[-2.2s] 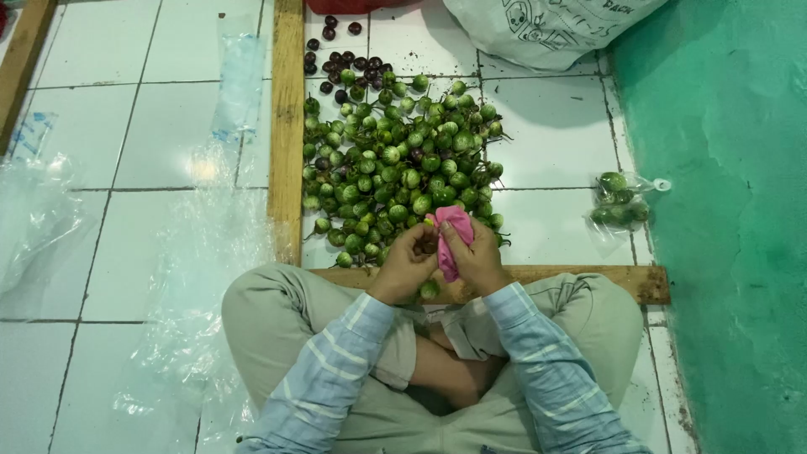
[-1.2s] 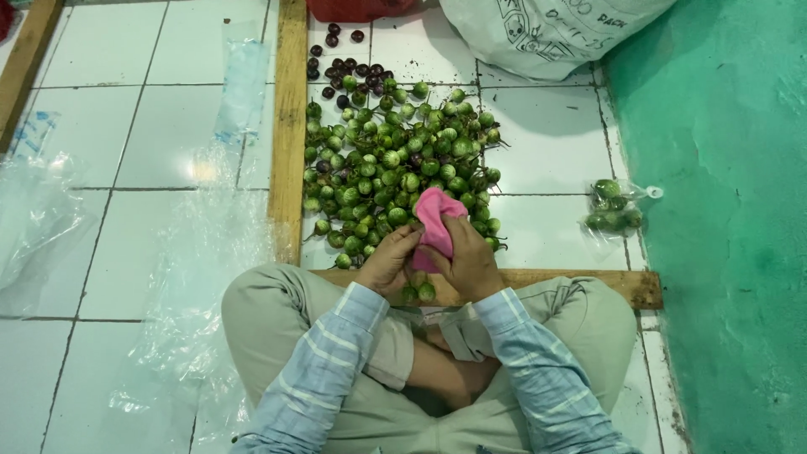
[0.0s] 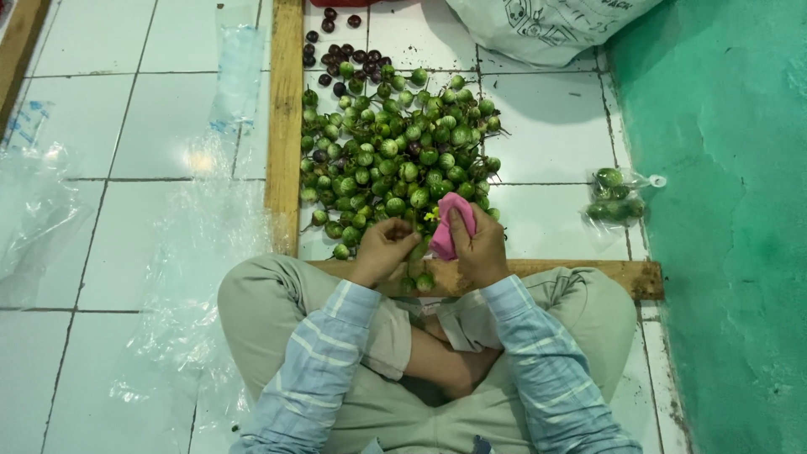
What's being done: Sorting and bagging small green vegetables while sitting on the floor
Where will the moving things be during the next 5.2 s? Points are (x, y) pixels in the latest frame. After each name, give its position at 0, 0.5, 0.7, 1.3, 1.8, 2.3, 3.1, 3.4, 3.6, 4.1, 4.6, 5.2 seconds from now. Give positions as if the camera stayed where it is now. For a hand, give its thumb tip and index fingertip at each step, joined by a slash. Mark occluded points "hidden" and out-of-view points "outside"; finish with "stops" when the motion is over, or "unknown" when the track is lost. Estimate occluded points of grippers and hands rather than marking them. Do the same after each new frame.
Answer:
pink cloth: (451, 224) (457, 225) (457, 226) (464, 265) (480, 263) stops
small clear plastic bag: hidden hidden hidden hidden hidden hidden (169, 250) (161, 236) (195, 192) (334, 194) (410, 193) (409, 213)
small round green eggplant: (417, 251) (404, 276) (402, 277) (398, 282) (394, 287) (398, 283) stops
left hand: (419, 235)/(412, 229) (406, 262)/(389, 278) (404, 268)/(391, 280) (425, 292)/(409, 294) (372, 270)/(364, 264) (188, 288)/(164, 290) (144, 289)/(151, 284) (140, 281)/(145, 279) (151, 251)/(128, 236) (321, 189)/(327, 173) (390, 200)/(395, 206) (391, 215)/(392, 215)
right hand: (451, 210)/(452, 228) (460, 210)/(465, 230) (460, 213)/(464, 220) (462, 279)/(469, 260) (400, 302)/(402, 287) (256, 301)/(254, 296) (165, 261)/(204, 226) (170, 233)/(186, 230) (217, 199)/(212, 200) (335, 213)/(333, 172) (407, 216)/(397, 211) (416, 222)/(427, 194)

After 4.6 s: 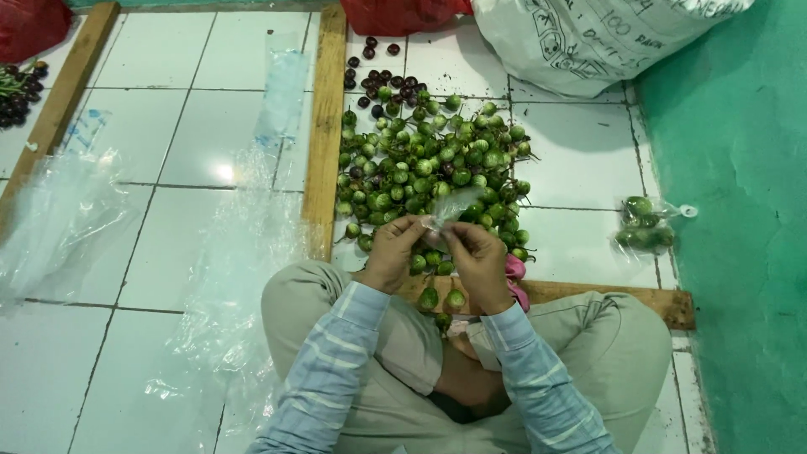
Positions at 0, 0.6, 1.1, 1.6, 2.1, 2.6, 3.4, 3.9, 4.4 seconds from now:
small clear plastic bag: (449, 212) (447, 231) (454, 215) (447, 231) (434, 215) (427, 230) (448, 247) stops
small round green eggplant: (455, 300) (455, 300) (455, 300) (455, 300) (455, 300) (456, 297) (456, 240) (454, 244) hidden
left hand: (429, 218)/(433, 223) (430, 232)/(431, 233) (461, 248)/(457, 231) (429, 230)/(441, 218) (406, 230)/(412, 219) (414, 240)/(412, 239) (444, 235)/(437, 261) (437, 235)/(432, 253) (437, 229)/(433, 249)
right hand: (445, 234)/(437, 229) (454, 240)/(466, 214) (456, 230)/(458, 219) (463, 246)/(467, 217) (445, 248)/(457, 232) (450, 303)/(460, 290) (455, 247)/(466, 223) (466, 258)/(466, 240) (469, 249)/(475, 237)

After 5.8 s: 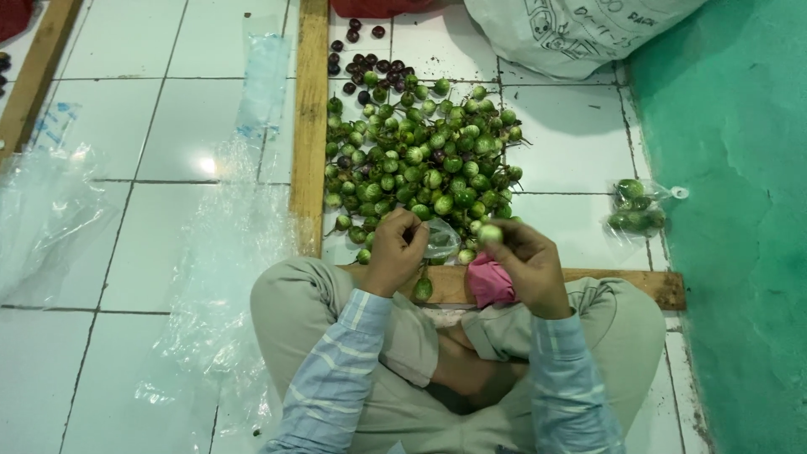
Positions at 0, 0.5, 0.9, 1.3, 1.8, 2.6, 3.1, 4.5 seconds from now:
small clear plastic bag: (439, 240) (437, 247) (439, 245) (441, 243) (433, 233) (430, 234) (443, 245) (447, 254)
small round green eggplant: (422, 289) (422, 289) (422, 289) (422, 289) (422, 289) (463, 244) (450, 244) hidden
small pale green eggplant: (489, 236) (443, 235) (441, 236) hidden hidden hidden hidden hidden
left hand: (421, 221)/(417, 242) (432, 220)/(431, 241) (430, 220)/(427, 242) (422, 228)/(418, 242) (416, 218)/(423, 224) (414, 220)/(419, 223) (436, 234)/(439, 235) (434, 241)/(441, 239)
right hand: (481, 245)/(484, 222) (441, 247)/(446, 224) (448, 245)/(448, 232) (457, 236)/(454, 226) (441, 265)/(440, 258) (460, 256)/(460, 233) (444, 257)/(450, 233) (462, 243)/(456, 237)

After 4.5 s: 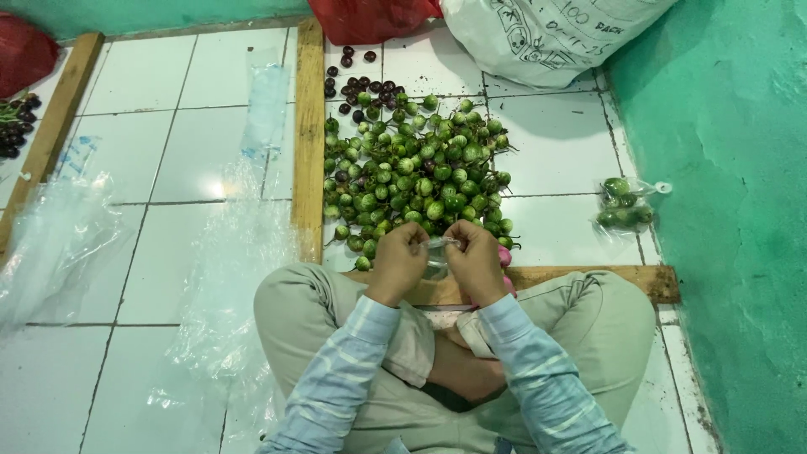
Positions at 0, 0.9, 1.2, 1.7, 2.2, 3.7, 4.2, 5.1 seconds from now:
small clear plastic bag: (435, 257) (441, 250) (445, 255) (436, 244) (433, 248) (452, 232) (453, 239) (454, 246)
left hand: (422, 246)/(429, 243) (423, 239)/(431, 231) (427, 241)/(439, 235) (425, 239)/(439, 225) (416, 233)/(428, 211) (455, 231)/(434, 257) (450, 238)/(434, 255) (438, 244)/(448, 259)
right hand: (449, 246)/(442, 241) (458, 247)/(448, 228) (460, 255)/(447, 238) (435, 255)/(440, 252) (444, 254)/(453, 254) (464, 214)/(479, 231) (467, 215)/(463, 223) (463, 248)/(443, 194)

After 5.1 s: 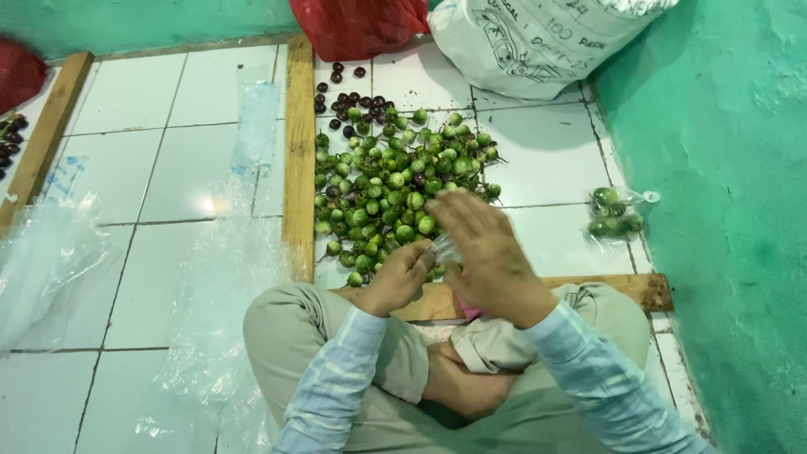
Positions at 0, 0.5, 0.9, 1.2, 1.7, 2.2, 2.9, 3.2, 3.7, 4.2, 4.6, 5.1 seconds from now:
small clear plastic bag: (441, 256) (436, 288) (445, 216) (465, 312) (433, 249) (437, 246) (434, 252) (438, 255) (440, 252) (433, 257) (441, 249) (535, 243)
left hand: (426, 255)/(436, 269) (427, 289)/(420, 303) (449, 242)/(456, 233) (461, 260)/(472, 260) (432, 238)/(437, 234) (435, 243)/(436, 232) (438, 251)/(436, 250) (443, 250)/(442, 249) (443, 243)/(442, 242) (438, 243)/(438, 247) (443, 231)/(449, 226) (534, 245)/(527, 229)
right hand: (449, 258)/(428, 206) (442, 281)/(445, 300) (458, 258)/(463, 268) (454, 265)/(444, 262) (441, 240)/(435, 224) (446, 248)/(451, 209) (442, 246)/(442, 249) (448, 248)/(451, 255) (454, 245)/(454, 250) (444, 249)/(446, 251) (450, 247)/(443, 235) (564, 216)/(572, 213)

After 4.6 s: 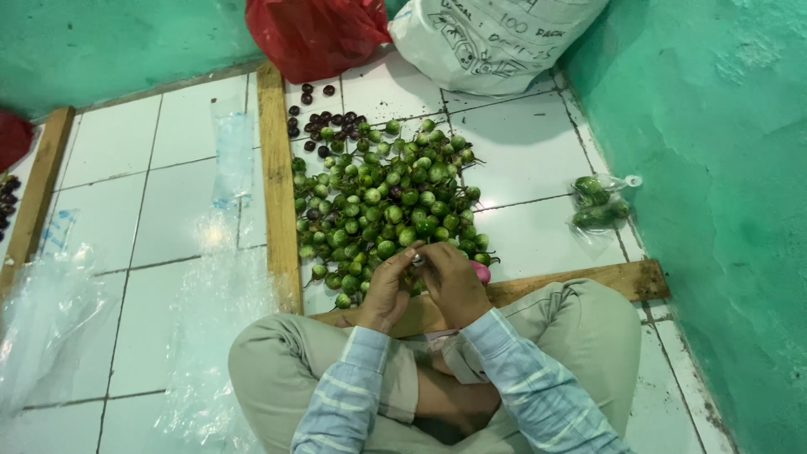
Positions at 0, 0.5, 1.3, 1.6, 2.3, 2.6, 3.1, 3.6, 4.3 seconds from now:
pink cloth: (479, 274) (479, 274) (479, 274) (479, 274) (459, 290) (477, 260) (449, 242) (486, 234) (475, 254)
small clear plastic bag: (417, 267) (516, 247) (609, 247) stops
left hand: (415, 250)/(422, 243) (514, 250)/(506, 234) (583, 254)/(578, 240) (512, 273)/(514, 260) (424, 252)/(419, 262) (429, 253)/(430, 260) (445, 280)/(441, 282) (444, 274)/(450, 269) (440, 267)/(449, 273)
right hand: (422, 266)/(413, 256) (538, 218)/(546, 214) (625, 240)/(643, 240) (546, 243)/(559, 231) (452, 300)/(457, 279) (485, 251)/(469, 241) (439, 250)/(448, 226) (507, 208)/(491, 217) (499, 221)/(477, 246)

